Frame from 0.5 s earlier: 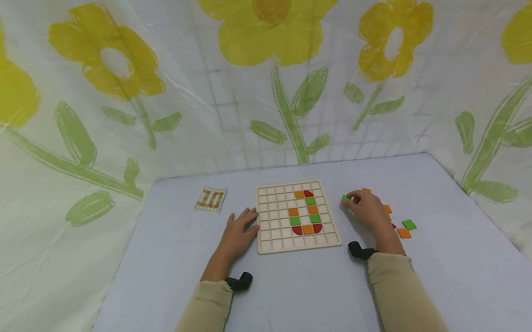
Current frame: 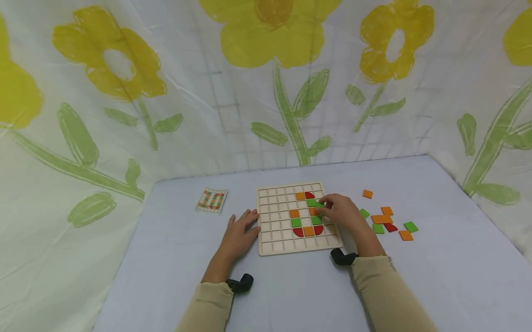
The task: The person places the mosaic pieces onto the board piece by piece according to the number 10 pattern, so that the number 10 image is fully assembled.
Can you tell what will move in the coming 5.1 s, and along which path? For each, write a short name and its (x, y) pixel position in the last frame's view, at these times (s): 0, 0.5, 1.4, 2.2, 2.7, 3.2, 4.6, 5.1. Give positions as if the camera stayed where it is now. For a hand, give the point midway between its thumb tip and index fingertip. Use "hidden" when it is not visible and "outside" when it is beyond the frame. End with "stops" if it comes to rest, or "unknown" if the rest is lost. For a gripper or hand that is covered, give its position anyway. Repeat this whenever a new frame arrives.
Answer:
green square tile: (319, 206) (304, 208) (297, 210) (293, 206) stops
red quarter-circle tile: (391, 228) (391, 228) (391, 228) (391, 228) (391, 228) (391, 228) (389, 225) (369, 221)
right hand: (314, 207) (298, 210) (292, 210) (288, 206) (288, 205) (287, 204) (389, 230) (369, 226)

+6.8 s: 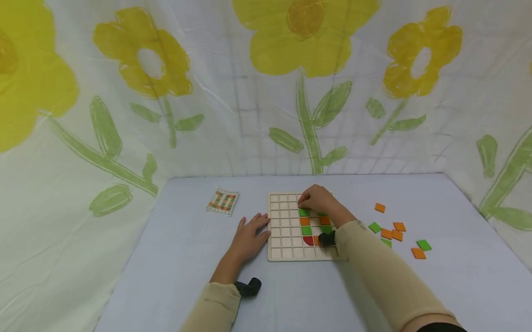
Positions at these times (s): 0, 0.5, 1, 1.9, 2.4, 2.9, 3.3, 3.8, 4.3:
orange square tile: (380, 207) hidden hidden (375, 206) (319, 197) (277, 205) stops
right hand: (295, 206) (336, 195) (375, 202) (371, 208) (316, 199) (274, 206) (271, 205) (284, 199) (360, 210)

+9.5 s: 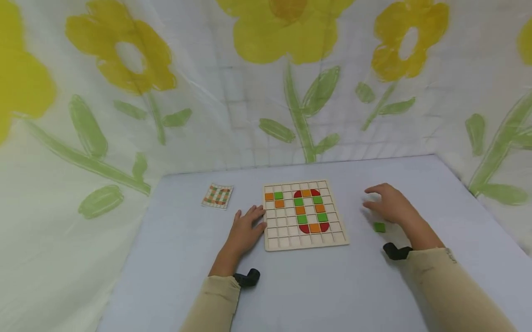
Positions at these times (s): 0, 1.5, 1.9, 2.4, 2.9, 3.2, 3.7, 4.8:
green square tile: (379, 227) (379, 227) (376, 223) (358, 217) (287, 203) (279, 209) stops
right hand: (361, 198) (362, 211) (370, 226) (356, 220) (284, 203) (275, 208) (275, 212) (358, 200)

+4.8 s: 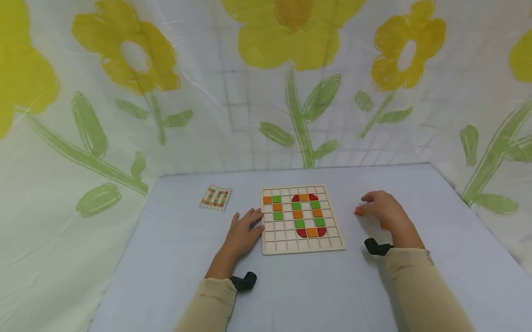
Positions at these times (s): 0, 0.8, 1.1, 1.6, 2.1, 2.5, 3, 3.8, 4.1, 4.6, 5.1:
orange square tile: (359, 211) (325, 209) (298, 215) (284, 218) (281, 219) (279, 219) (278, 217) (280, 222) stops
right hand: (355, 205) (325, 211) (296, 218) (282, 221) (280, 222) (277, 221) (275, 220) (279, 225) (277, 227) (290, 221) (378, 216)

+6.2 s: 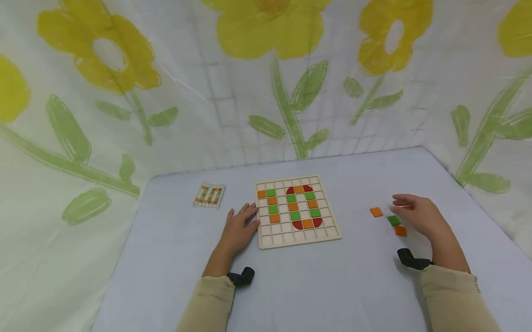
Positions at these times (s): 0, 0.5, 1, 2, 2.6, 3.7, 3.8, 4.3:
green square tile: (394, 220) (385, 218) (361, 213) (276, 228) stops
orange square tile: (377, 212) (377, 212) (377, 212) (377, 212) hidden (289, 223) (287, 223) (286, 227)

